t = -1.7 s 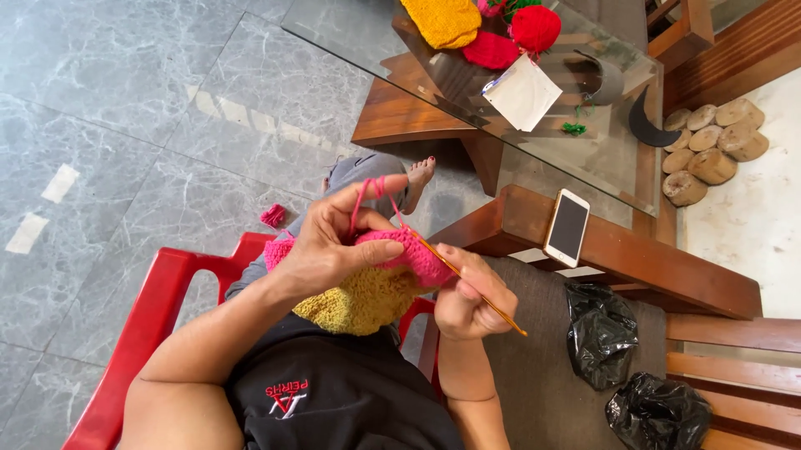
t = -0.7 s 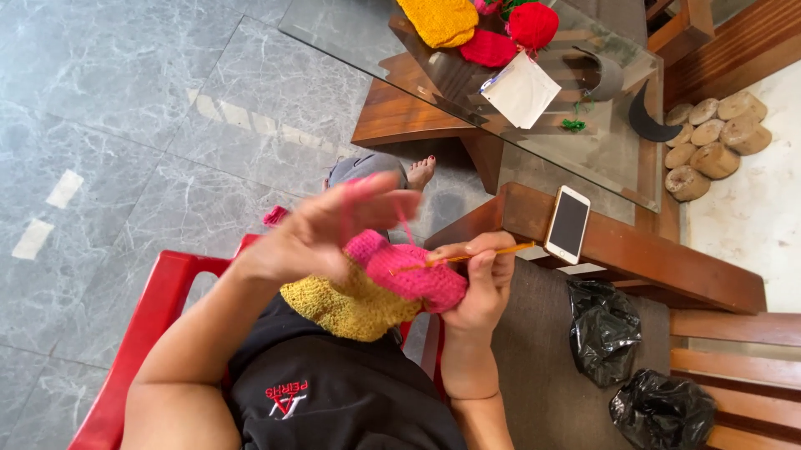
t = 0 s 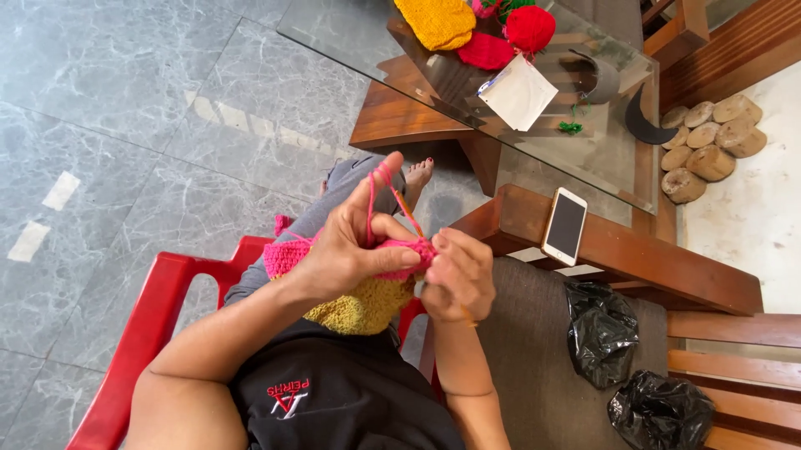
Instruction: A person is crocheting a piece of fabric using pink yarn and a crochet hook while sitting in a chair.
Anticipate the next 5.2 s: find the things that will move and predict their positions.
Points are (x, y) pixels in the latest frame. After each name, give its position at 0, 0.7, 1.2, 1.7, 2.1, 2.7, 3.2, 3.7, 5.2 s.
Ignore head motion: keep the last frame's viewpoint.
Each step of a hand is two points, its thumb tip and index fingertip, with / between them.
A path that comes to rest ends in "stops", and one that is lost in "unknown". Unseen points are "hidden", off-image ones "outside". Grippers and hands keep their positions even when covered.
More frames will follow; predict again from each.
pink and yellow crocheted fabric: (355, 288) (356, 293) (360, 291) (333, 241) (361, 237) (353, 253) (342, 267) (342, 275) (342, 284)
orange crochet hook: (431, 252) (481, 296) (464, 254) (399, 157) (422, 151) (449, 205) (433, 244) (433, 240) (451, 262)
left hand: (414, 257)/(399, 158) (399, 277)/(419, 190) (421, 258)/(425, 200) (328, 168)/(324, 165) (378, 153)/(349, 168) (403, 208)/(399, 184) (382, 241)/(384, 176) (373, 246)/(383, 192) (402, 263)/(400, 232)
right hand: (437, 284)/(436, 262) (496, 312)/(486, 295) (481, 262)/(468, 252) (397, 249)/(404, 239) (446, 216)/(451, 207) (431, 204)/(435, 198) (414, 237)/(412, 228) (443, 243)/(439, 238) (442, 261)/(433, 252)

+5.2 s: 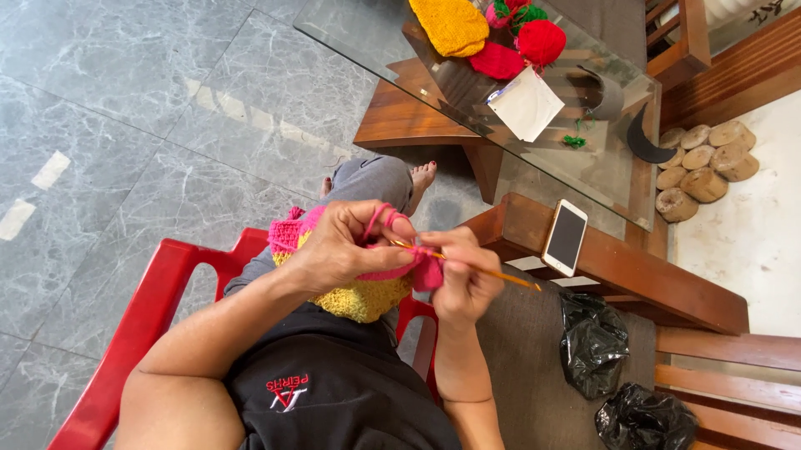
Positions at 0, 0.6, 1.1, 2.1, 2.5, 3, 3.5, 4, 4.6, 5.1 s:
pink and yellow crocheted fabric: (355, 280) (370, 275) (354, 264) (355, 266) (361, 276) (366, 280) stops
orange crochet hook: (466, 264) (478, 247) (449, 264) (454, 262) (475, 293) (485, 293) (480, 244) (486, 242) (480, 248) (486, 281)
left hand: (414, 263)/(414, 232) (361, 233)/(386, 250) (427, 255)/(384, 163) (431, 266)/(426, 181) (407, 251)/(420, 191) (401, 259)/(422, 209) (414, 243)/(422, 220) (415, 277)/(417, 165) (412, 257)/(420, 188) (411, 251)/(418, 196)
right hand: (457, 263)/(447, 254) (481, 245)/(461, 248) (438, 256)/(434, 247) (432, 254)/(436, 242) (464, 293)/(461, 275) (477, 296)/(466, 280) (484, 239)/(465, 236) (491, 242)/(473, 241) (494, 247)/(475, 239) (474, 267)/(464, 261)

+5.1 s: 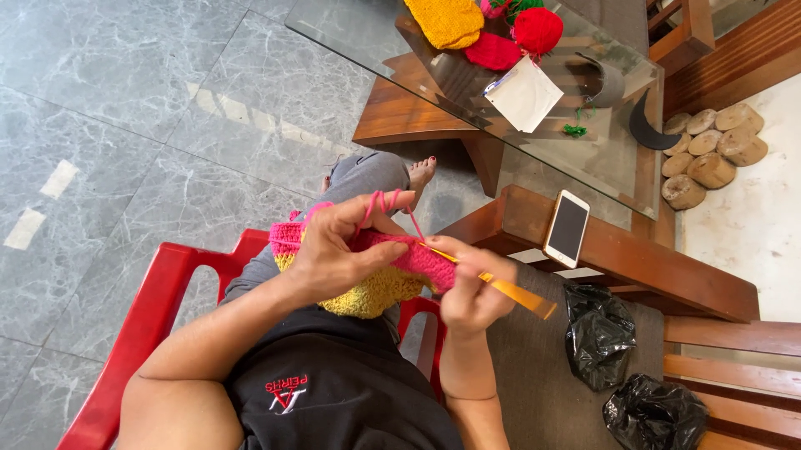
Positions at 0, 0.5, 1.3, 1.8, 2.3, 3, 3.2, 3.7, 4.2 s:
pink and yellow crocheted fabric: (365, 278) (360, 275) (369, 274) (353, 267) (363, 279) (372, 277) (373, 283) (354, 267) (361, 283)
orange crochet hook: (482, 276) (469, 287) (481, 254) (449, 267) (495, 287) (492, 260) (481, 253) (446, 260) (478, 296)
left hand: (406, 248)/(411, 192) (401, 239)/(397, 190) (374, 220)/(376, 240) (435, 262)/(427, 192) (408, 252)/(410, 207) (380, 211)/(375, 221) (386, 247)/(406, 164) (426, 250)/(377, 151) (401, 249)/(405, 165)
right hand: (470, 263)/(460, 256) (455, 285)/(447, 269) (487, 252)/(472, 250) (434, 253)/(440, 252) (492, 289)/(482, 275) (501, 257)/(483, 257) (493, 251)/(475, 251) (435, 260)/(437, 251) (465, 286)/(463, 276)

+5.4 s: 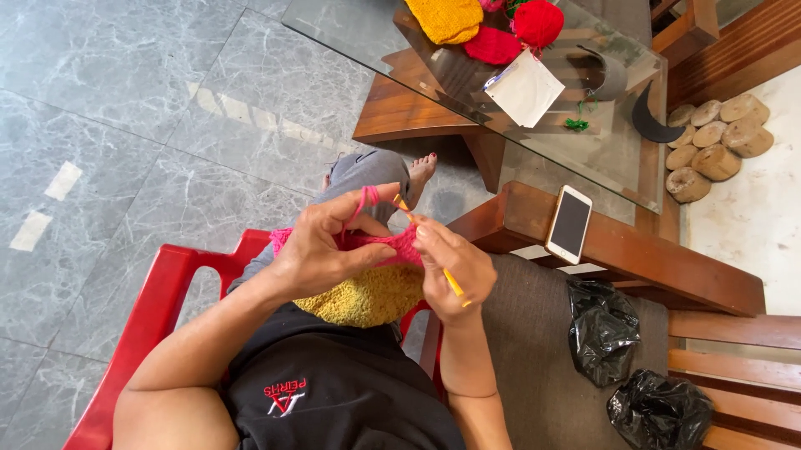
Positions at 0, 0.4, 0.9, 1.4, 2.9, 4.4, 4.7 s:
orange crochet hook: (433, 250) (473, 239) (465, 291) (471, 292) (436, 261) (470, 296) (482, 290)
left hand: (398, 256)/(402, 194) (401, 260)/(408, 190) (405, 244)/(406, 188) (396, 247)/(400, 211) (409, 253)/(386, 153) (384, 243)/(398, 190) (406, 269)/(423, 196)
right hand: (414, 241)/(414, 237) (482, 237)/(465, 233) (440, 273)/(438, 261) (461, 301)/(452, 275) (437, 252)/(428, 257) (465, 302)/(460, 284) (480, 295)/(470, 279)

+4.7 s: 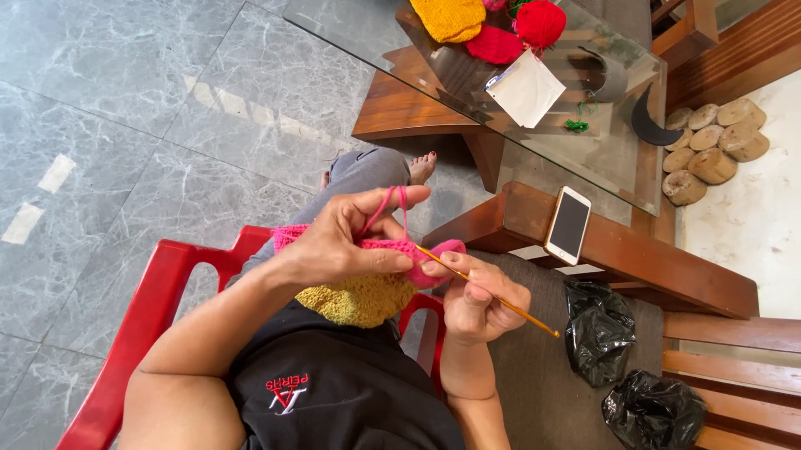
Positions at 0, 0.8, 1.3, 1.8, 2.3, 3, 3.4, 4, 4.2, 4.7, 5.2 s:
pink and yellow crocheted fabric: (363, 283) (376, 272) (367, 280) (368, 282) (369, 280) (364, 280) (371, 281) (361, 268) (360, 264) (386, 193) (382, 159)
orange crochet hook: (486, 290) (496, 233) (449, 246) (478, 239) (479, 280) (496, 272) (481, 250) (459, 264) (443, 264) (495, 216) (449, 163)
left hand: (410, 269)/(427, 195) (371, 219)/(377, 238) (430, 265)/(427, 168) (408, 256)/(417, 191) (404, 245)/(408, 189) (402, 242)/(399, 219) (395, 222)/(389, 226) (426, 249)/(397, 158) (426, 261)/(413, 152) (425, 178)/(439, 124) (438, 153)/(437, 97)
right hand: (484, 295)/(474, 279) (510, 229)/(494, 230) (431, 240)/(434, 234) (500, 239)/(482, 235) (465, 273)/(458, 261) (501, 277)/(489, 267) (496, 243)/(479, 247) (454, 255)/(442, 250) (430, 263)/(436, 259) (507, 220)/(494, 213) (439, 153)/(441, 152)

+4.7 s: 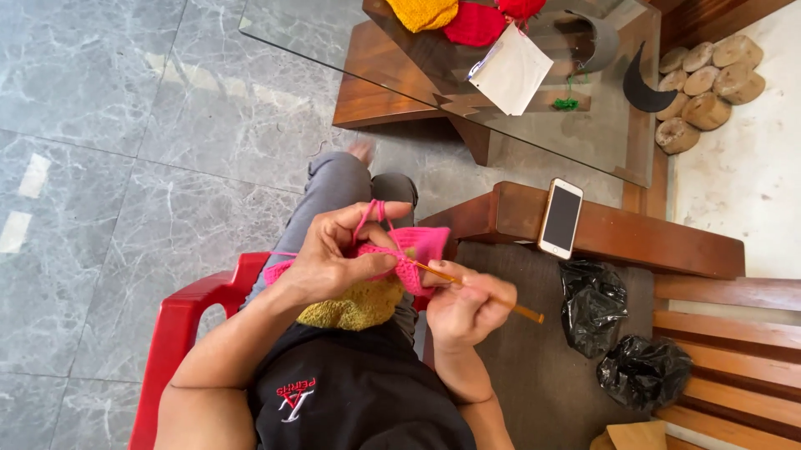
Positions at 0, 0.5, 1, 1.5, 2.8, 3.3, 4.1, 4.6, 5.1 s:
pink and yellow crocheted fabric: (363, 283) (355, 243) (350, 221) (365, 240) (392, 252) (403, 245) (393, 244) (391, 233) (394, 252)
orange crochet hook: (473, 289) (422, 236) (442, 223) (451, 259) (450, 243) (414, 218) (403, 220) (388, 233) (417, 233)
left hand: (399, 263)/(407, 204) (411, 225)/(403, 162) (415, 229)/(405, 151) (408, 234)/(417, 183) (419, 237)/(420, 238) (387, 215)/(387, 216) (375, 218)/(378, 217) (369, 222)/(375, 223) (383, 224)/(387, 222)
right hand: (484, 296)/(472, 282) (411, 226)/(413, 225) (435, 220)/(431, 211) (451, 260)/(443, 252) (481, 250)/(470, 230) (564, 269)/(555, 272) (535, 253)/(516, 255) (464, 217)/(461, 198) (405, 252)/(419, 207)

